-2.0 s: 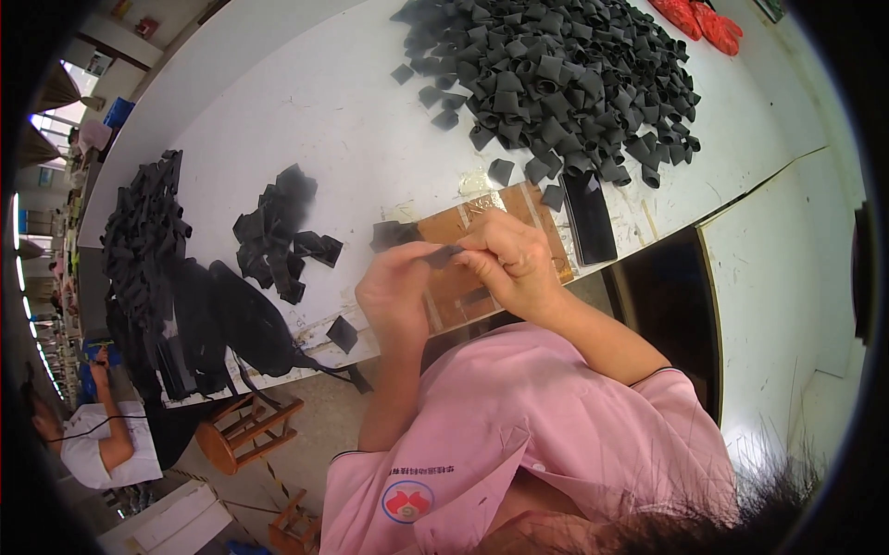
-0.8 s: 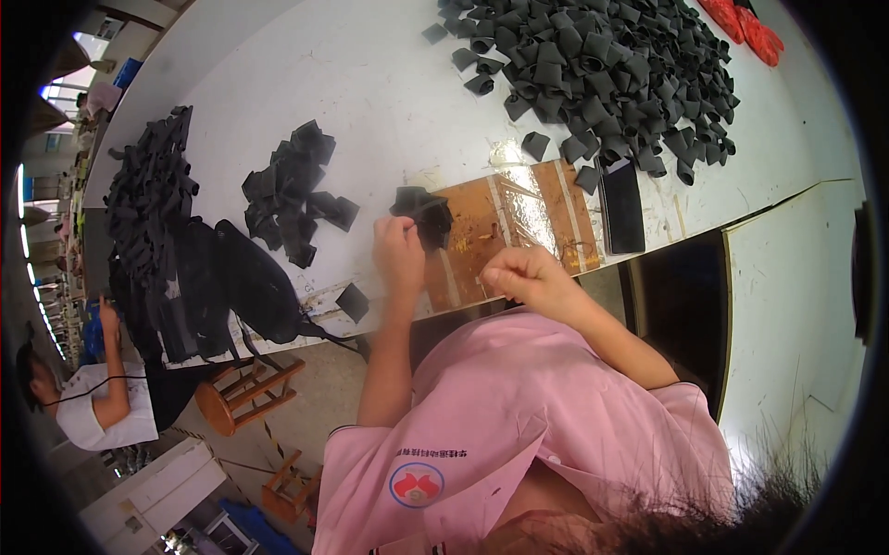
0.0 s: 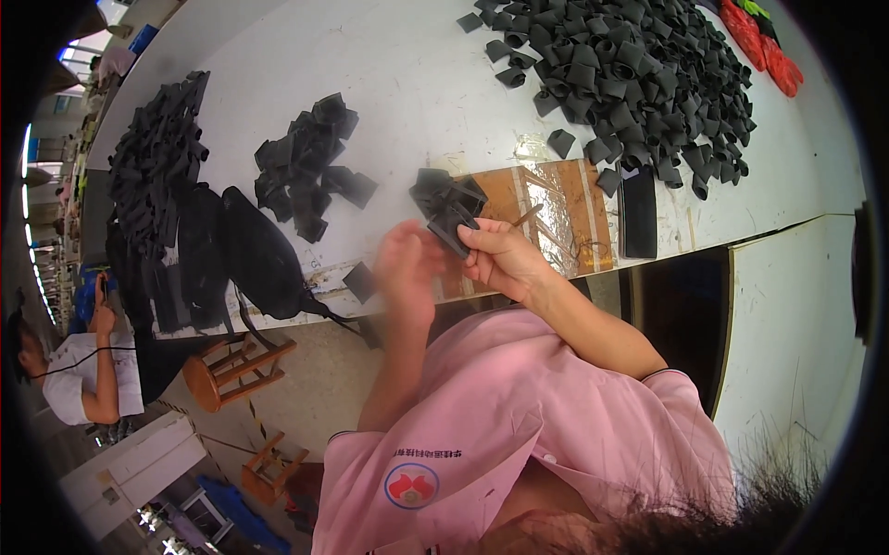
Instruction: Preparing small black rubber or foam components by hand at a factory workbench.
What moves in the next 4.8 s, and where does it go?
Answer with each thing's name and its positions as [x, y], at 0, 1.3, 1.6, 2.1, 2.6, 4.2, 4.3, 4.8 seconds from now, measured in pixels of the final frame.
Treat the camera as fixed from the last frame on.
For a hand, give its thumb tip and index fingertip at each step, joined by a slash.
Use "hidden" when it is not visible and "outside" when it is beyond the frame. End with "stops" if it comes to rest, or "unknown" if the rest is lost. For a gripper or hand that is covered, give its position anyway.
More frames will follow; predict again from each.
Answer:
small black fabric sleeve: [451, 230] [513, 244] [526, 242] [516, 215] [524, 217] [526, 209] [521, 214] [515, 219]
left hand: [415, 237]/[423, 228] [499, 259]/[496, 237] [494, 227]/[502, 202] [485, 200]/[495, 182] [505, 214]/[509, 187] [517, 218]/[515, 204] [510, 218]/[508, 210] [503, 220]/[504, 211]
right hand: [462, 226]/[460, 234] [532, 244]/[530, 253] [544, 203]/[545, 237] [531, 179]/[533, 213] [529, 242]/[547, 198] [538, 213]/[534, 202] [532, 217]/[529, 207] [530, 226]/[533, 211]

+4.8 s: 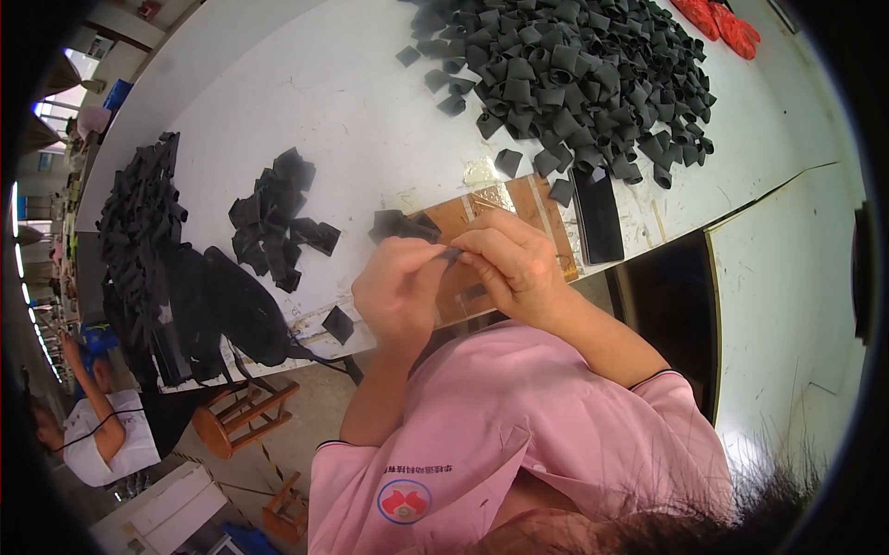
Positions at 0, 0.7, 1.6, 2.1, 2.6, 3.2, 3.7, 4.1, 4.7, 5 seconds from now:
small black fabric sleeve: [450, 254] [446, 249] [460, 226] [469, 237] hidden hidden hidden hidden hidden hidden
small black fabric sleeve: hidden hidden hidden hidden [413, 233] [450, 279] [452, 288] [452, 281] [458, 284] [447, 291]
left hand: [438, 257]/[437, 249] [447, 259]/[445, 251] [454, 255]/[446, 250] [461, 263]/[449, 267] [412, 233]/[397, 227] [421, 272]/[419, 270] [438, 288]/[437, 289] [447, 294]/[443, 289] [432, 281]/[426, 268] [429, 293]/[426, 240]
right hand: [467, 257]/[465, 243] [476, 256]/[476, 233] [484, 241]/[497, 238] [499, 244]/[501, 240] [562, 155]/[555, 151] [456, 292]/[459, 277] [458, 308]/[472, 289] [464, 301]/[469, 290] [469, 273]/[469, 286] [451, 250]/[463, 271]

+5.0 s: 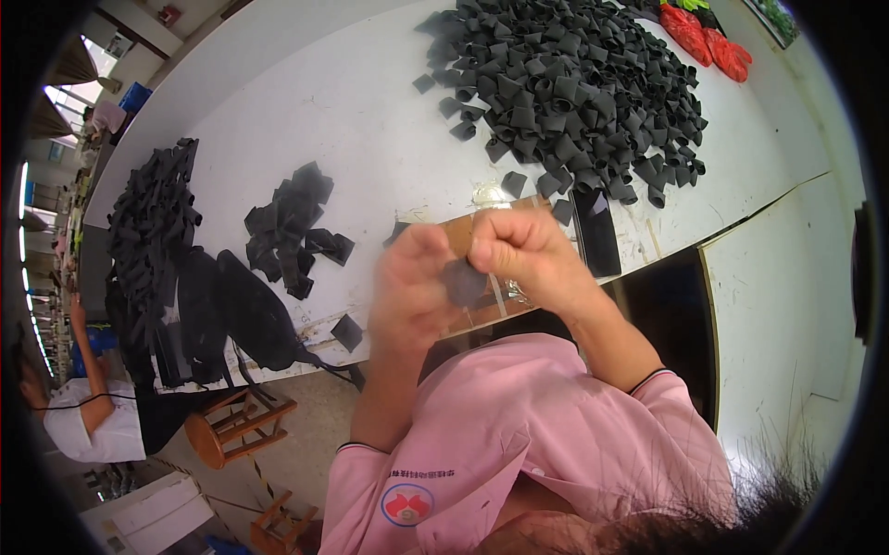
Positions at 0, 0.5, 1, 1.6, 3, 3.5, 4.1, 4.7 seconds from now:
small black fabric sleeve: [464, 282] [474, 263] [477, 248] [459, 258] [491, 258] hidden hidden hidden
small black fabric sleeve: [435, 248] [435, 248] [435, 248] [435, 248] [435, 248] [435, 248] [426, 244] [478, 289]
left hand: [448, 285]/[447, 236] [452, 260]/[453, 226] [467, 251]/[458, 220] [429, 259]/[431, 252] [481, 273]/[476, 268] [427, 253]/[419, 246] [424, 250]/[419, 245] [452, 283]/[456, 282]
right hand: [470, 244]/[479, 266] [478, 231]/[484, 252] [483, 253]/[488, 225] [472, 260]/[479, 249] [503, 285]/[509, 264] [590, 134]/[589, 128] [472, 295]/[476, 281] [478, 271]/[477, 277]

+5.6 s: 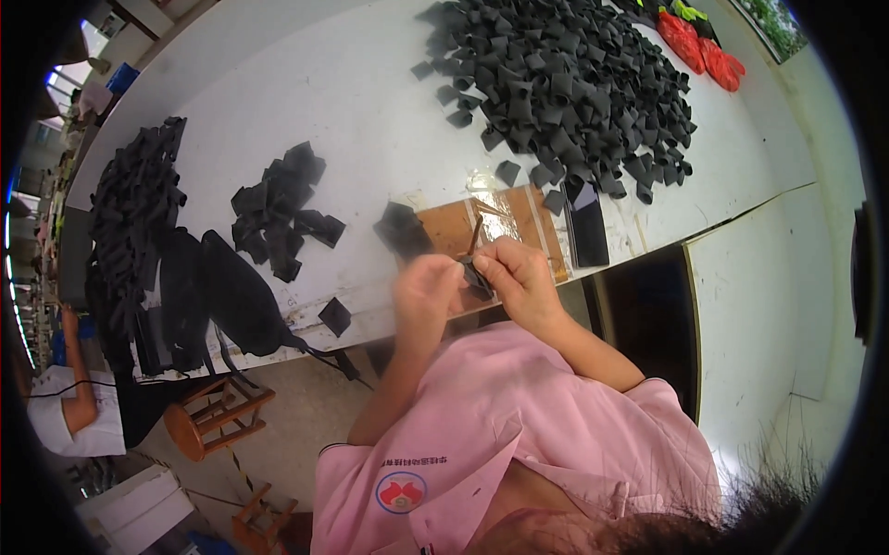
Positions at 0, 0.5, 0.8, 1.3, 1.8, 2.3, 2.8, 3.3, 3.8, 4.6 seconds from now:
small black fabric sleeve: [475, 275] [473, 268] [472, 259] [485, 271] [474, 238] [461, 224] [464, 233] hidden hidden hidden
small black fabric sleeve: hidden hidden hidden hidden hidden hidden hidden [422, 249] [453, 254] [460, 264]
left hand: [457, 266]/[460, 270] [469, 279]/[468, 277] [453, 266]/[446, 256] [449, 265]/[451, 259] [450, 236]/[448, 218] [420, 226]/[425, 218] [452, 235]/[450, 226] [426, 251]/[419, 242] [439, 261]/[435, 257] [458, 270]/[455, 269]
right hand: [482, 264]/[481, 264] [481, 276]/[483, 261] [479, 265]/[481, 257] [492, 246]/[491, 268] [476, 215]/[481, 238] [472, 247]/[483, 223] [483, 243]/[488, 236] [515, 213]/[509, 228] [471, 279]/[473, 273] [476, 278]/[473, 263]

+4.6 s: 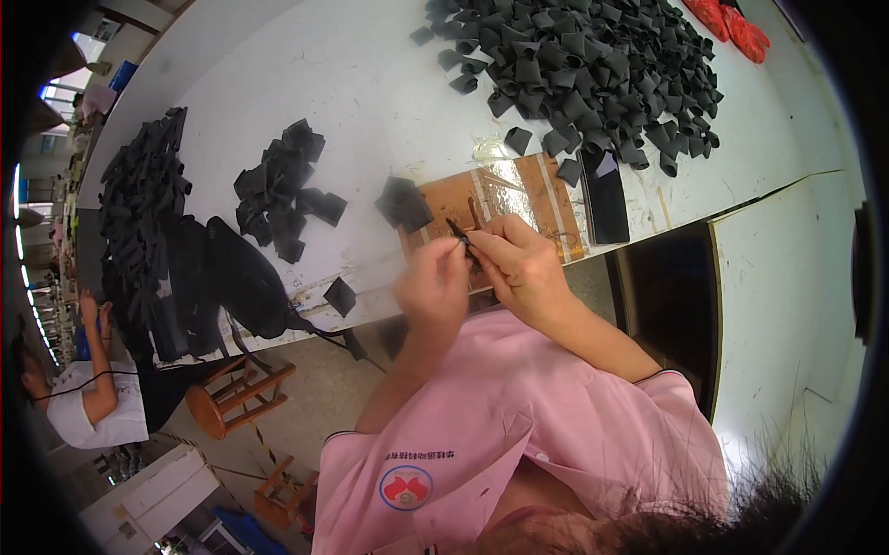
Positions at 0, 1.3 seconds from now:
small black fabric sleeve: [461, 240] [474, 216]
left hand: [460, 247]/[457, 246] [458, 214]/[452, 190]
right hand: [479, 256]/[475, 240] [472, 189]/[481, 211]

